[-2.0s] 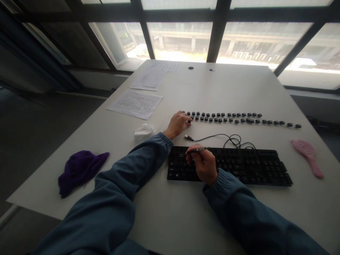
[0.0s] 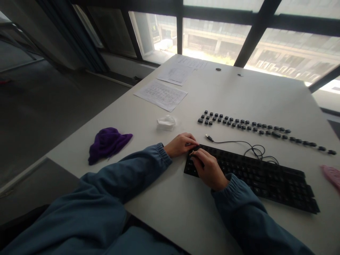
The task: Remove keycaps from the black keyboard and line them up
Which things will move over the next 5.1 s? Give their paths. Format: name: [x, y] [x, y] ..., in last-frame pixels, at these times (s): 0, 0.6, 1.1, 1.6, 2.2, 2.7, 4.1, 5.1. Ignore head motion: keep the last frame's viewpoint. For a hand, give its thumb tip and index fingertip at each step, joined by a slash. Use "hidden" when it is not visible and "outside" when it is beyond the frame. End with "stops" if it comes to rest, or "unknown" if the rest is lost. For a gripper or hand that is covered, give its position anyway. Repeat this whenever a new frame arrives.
keycap puller: [194, 152] [194, 157] [191, 173] [204, 165] [220, 151] [219, 154] [235, 147] [224, 151]
black keycap: hidden hidden hidden hidden hidden hidden [220, 150] [213, 155]
left hand: [197, 146]/[200, 146] [197, 146]/[200, 147] [197, 147]/[200, 146] [197, 147]/[200, 147] [196, 146]/[199, 146] [197, 146]/[200, 146] [197, 146]/[200, 146] [212, 159]/[216, 153]
right hand: [195, 157]/[192, 159] [195, 160]/[189, 161] [194, 176]/[184, 169] [203, 167]/[197, 159] [217, 153]/[214, 152] [216, 154]/[211, 156] [231, 148]/[227, 148] [220, 154]/[216, 153]

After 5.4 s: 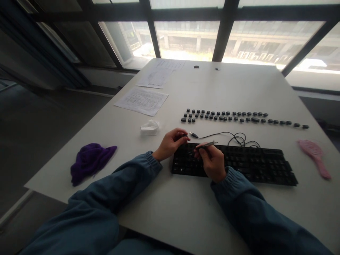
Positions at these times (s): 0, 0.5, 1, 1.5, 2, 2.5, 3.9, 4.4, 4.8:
keycap puller: [204, 146] [203, 145] [204, 145] [204, 144] [231, 139] [213, 147] [205, 149] [211, 144] [209, 147]
black keycap: [188, 136] [197, 115] [200, 119] stops
left hand: [189, 140]/[188, 135] [199, 119]/[199, 117] [201, 121]/[201, 119] [200, 120]/[201, 113] [199, 152]/[201, 139] [193, 174]/[196, 143] [194, 175]/[196, 144] [196, 173]/[197, 143] [197, 154]/[201, 150]
right hand: [200, 148]/[197, 149] [202, 148]/[198, 148] [201, 147]/[197, 146] [202, 147]/[198, 147] [228, 141]/[224, 140] [211, 148]/[207, 148] [204, 150]/[200, 150] [207, 147]/[203, 147] [206, 150]/[202, 149]

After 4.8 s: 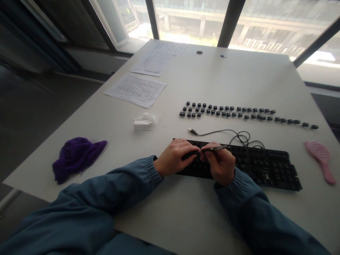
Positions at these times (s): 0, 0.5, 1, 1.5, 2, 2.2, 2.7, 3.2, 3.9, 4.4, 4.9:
keycap puller: [211, 149] [211, 153] [208, 151] [208, 153] [210, 151] [210, 151] [223, 142] [215, 147] [208, 149] [224, 146] [219, 145]
black keycap: [199, 153] [197, 155] [197, 154] [190, 119] [206, 113] stops
left hand: [196, 155]/[200, 151] [197, 157]/[198, 152] [197, 158]/[200, 151] [193, 124]/[193, 120] [205, 115]/[211, 111] [204, 116]/[211, 111] [206, 122]/[206, 122] [197, 171]/[204, 145] [196, 177]/[204, 145] [197, 177]/[204, 145] [202, 168]/[205, 144]
right hand: [207, 152]/[202, 151] [206, 154]/[200, 154] [205, 152]/[200, 153] [206, 154]/[200, 155] [207, 153]/[201, 154] [207, 153]/[201, 154] [221, 144]/[215, 143] [213, 148]/[209, 149] [208, 151]/[204, 155] [215, 148]/[211, 149] [214, 149]/[210, 148]

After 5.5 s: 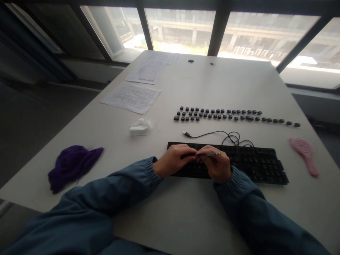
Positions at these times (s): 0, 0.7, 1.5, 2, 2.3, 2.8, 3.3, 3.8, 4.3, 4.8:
keycap puller: [208, 154] [207, 154] [207, 146] [208, 143] [209, 142] [208, 141] [208, 143] [209, 143] [223, 144] [209, 145]
black keycap: [196, 156] [196, 157] [196, 153] [195, 151] [197, 152] [191, 130] [204, 118] stops
left hand: [196, 158]/[199, 154] [194, 160]/[199, 160] [197, 161]/[196, 156] [193, 157]/[197, 148] [193, 156]/[199, 152] [193, 133]/[194, 129] [204, 120]/[204, 118] [201, 122]/[200, 120] [181, 149]/[188, 146] [181, 150]/[186, 150]
right hand: [202, 156]/[197, 156] [203, 156]/[198, 158] [203, 151]/[200, 149] [206, 146]/[203, 145] [207, 143]/[204, 143] [207, 143]/[203, 144] [206, 145]/[202, 145] [206, 145]/[203, 145] [220, 145]/[216, 145] [207, 147]/[204, 150]

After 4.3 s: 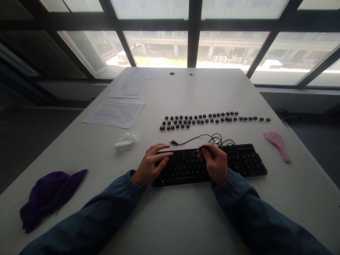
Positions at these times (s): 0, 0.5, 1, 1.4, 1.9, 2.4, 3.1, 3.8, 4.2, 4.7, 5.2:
keycap puller: [205, 147] [193, 150] [191, 156] [191, 159] [203, 148] [195, 157] [202, 153] [216, 150] stops
black keycap: hidden hidden hidden hidden [196, 153] [186, 166] [183, 158] [194, 125] stops
left hand: [167, 158]/[174, 155] [168, 159]/[173, 158] [168, 159]/[173, 158] [179, 179]/[181, 159] [181, 184]/[184, 162] [185, 174]/[185, 167] [181, 161]/[185, 156] [196, 126]/[198, 124] [195, 127]/[195, 125] [192, 131]/[187, 134] [182, 164]/[185, 156]
right hand: [202, 149]/[199, 150] [191, 153]/[190, 155] [189, 159]/[186, 162] [192, 160]/[187, 162] [200, 150]/[197, 152] [191, 161]/[187, 162] [201, 153]/[197, 157] [214, 150]/[210, 152] stops

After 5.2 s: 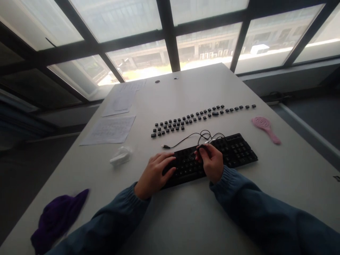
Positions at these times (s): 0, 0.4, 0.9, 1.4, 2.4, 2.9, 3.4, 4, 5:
keycap puller: [201, 147] [185, 152] [181, 152] [187, 156] [186, 158] [188, 157] [194, 149] [194, 146] [195, 144]
black keycap: hidden hidden hidden [183, 162] [183, 161] [184, 160] [185, 159] [188, 156] [188, 124]
left hand: [173, 166]/[175, 158] [169, 176]/[171, 165] [169, 176]/[171, 165] [169, 177]/[172, 166] [185, 164]/[186, 159] [185, 163]/[186, 160] [185, 163]/[186, 159] [184, 162]/[189, 156] [189, 126]/[189, 125]
right hand: [199, 148]/[197, 151] [185, 153]/[182, 157] [181, 154]/[181, 159] [186, 158]/[183, 160] [186, 158]/[183, 161] [187, 158]/[183, 160] [192, 150]/[190, 153] [191, 147]/[190, 149] [193, 145]/[190, 147]

